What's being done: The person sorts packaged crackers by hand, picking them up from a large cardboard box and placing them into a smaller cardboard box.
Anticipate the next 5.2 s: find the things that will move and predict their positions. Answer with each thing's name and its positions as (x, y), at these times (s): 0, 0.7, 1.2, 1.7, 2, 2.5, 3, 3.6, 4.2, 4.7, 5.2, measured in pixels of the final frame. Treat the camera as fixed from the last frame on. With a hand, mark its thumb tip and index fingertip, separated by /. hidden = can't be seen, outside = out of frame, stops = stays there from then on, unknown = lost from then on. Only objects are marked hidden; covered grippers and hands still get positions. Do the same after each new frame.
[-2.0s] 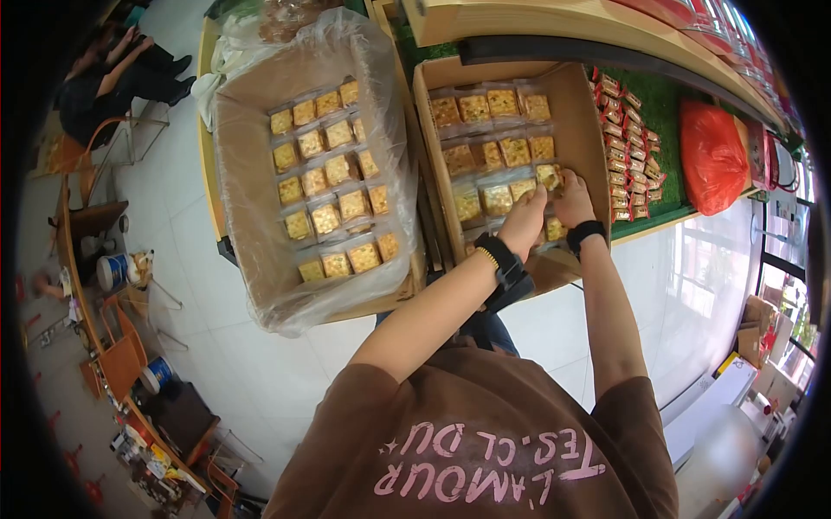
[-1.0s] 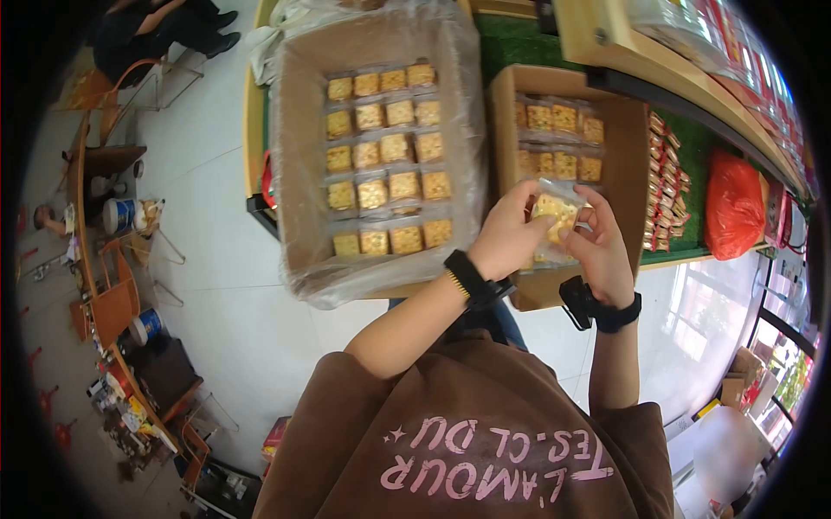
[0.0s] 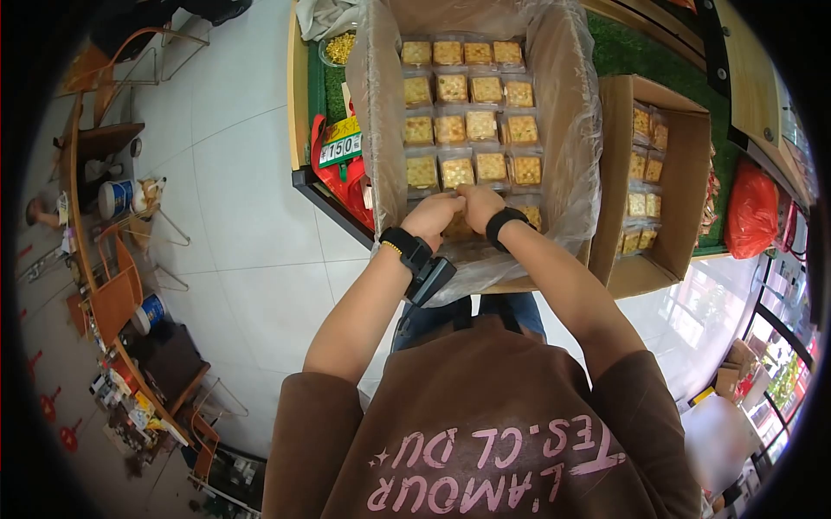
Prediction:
wrapped square cracker: hidden (700, 216) (662, 209) (659, 205) (668, 224) (495, 233) (429, 229) (424, 227) stops
wrapped square cracker: (648, 239) (648, 239) (648, 239) (648, 239) (648, 239) (648, 239) (648, 239) (648, 239) (648, 239) (655, 242) (664, 247)
left hand: (468, 199)/(466, 199) (549, 203)/(555, 194) (659, 223)/(657, 215) (649, 218)/(647, 209) (665, 214)/(657, 196) (493, 223)/(494, 205) (422, 202)/(411, 205) (423, 201)/(435, 201) (665, 259)/(655, 256) (634, 238)/(625, 233) (657, 242)/(652, 230)
right hand: (468, 205)/(460, 197) (590, 234)/(575, 209) (652, 213)/(657, 199) (645, 210)/(652, 194) (679, 234)/(681, 210) (521, 220)/(522, 213) (436, 211)/(433, 207) (428, 212)/(428, 201) (658, 242)/(657, 225) (634, 232)/(633, 228) (670, 231)/(669, 227)

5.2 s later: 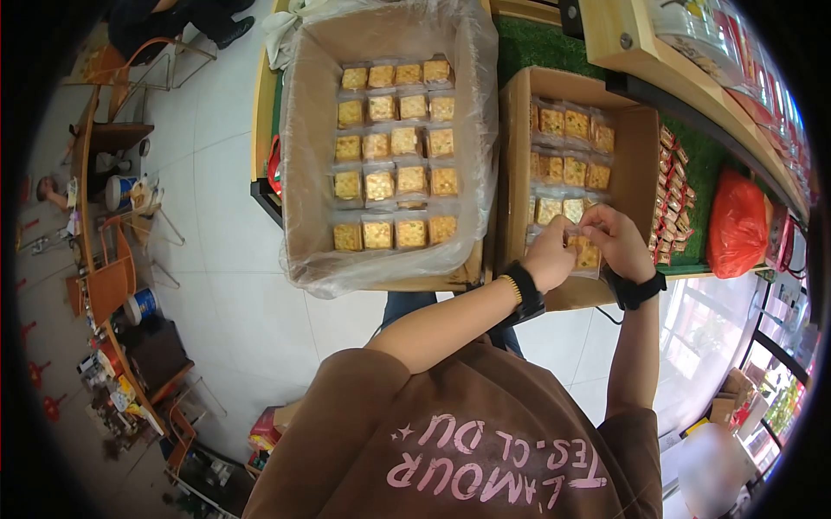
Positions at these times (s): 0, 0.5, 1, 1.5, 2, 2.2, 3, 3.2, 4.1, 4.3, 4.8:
wrapped square cracker: (583, 250) (409, 174) (438, 179) stops
wrapped square cracker: (559, 250) (559, 250) (559, 250) (559, 250) (559, 250) (559, 250) (561, 253) (576, 254) (404, 167) (408, 176) (405, 177)
left hand: (576, 246)/(572, 233) (399, 168)/(396, 163) (426, 177)/(429, 174) (449, 180)/(438, 167) (492, 175)/(501, 156) (578, 235)/(577, 218) (562, 243)/(558, 239) (567, 249)/(564, 243) (387, 163)/(387, 151) (394, 171)/(391, 156) (395, 170)/(390, 158)
right hand: (587, 230)/(587, 227) (413, 139)/(412, 138) (431, 157)/(435, 155) (424, 157)/(433, 160) (523, 167)/(511, 149) (589, 214)/(582, 206) (561, 252)/(565, 245) (588, 251)/(592, 244) (417, 150)/(406, 143) (416, 159)/(409, 154) (412, 168)/(415, 157)

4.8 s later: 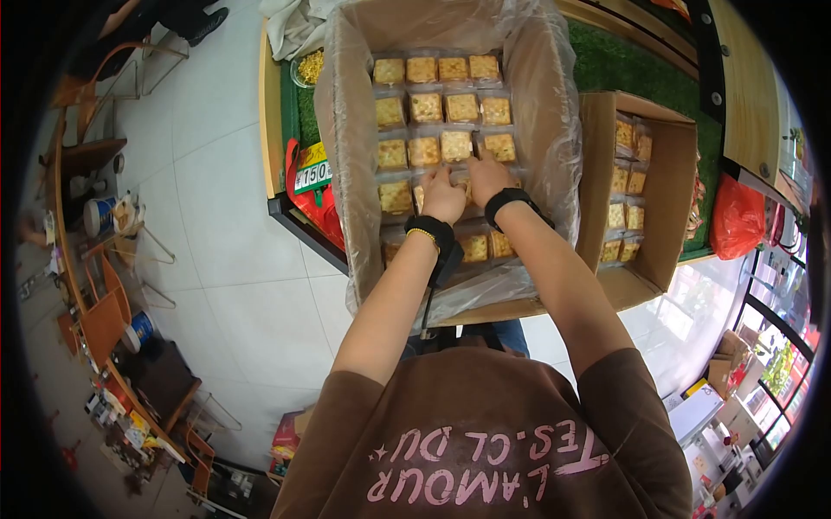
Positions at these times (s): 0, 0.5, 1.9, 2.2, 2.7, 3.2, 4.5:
wrapped square cracker: hidden hidden (655, 244) (596, 287) (479, 262) (465, 203) (455, 220)
left hand: (459, 184)/(447, 168) (503, 190)/(509, 173) (648, 244)/(653, 227) (602, 294)/(614, 253) (478, 256)/(486, 216) (427, 194)/(437, 189) (463, 229)/(450, 190)
right hand: (476, 181)/(477, 167) (568, 182)/(556, 156) (660, 266)/(672, 251) (613, 302)/(621, 304) (502, 294)/(498, 287) (479, 200)/(476, 176) (445, 199)/(448, 196)

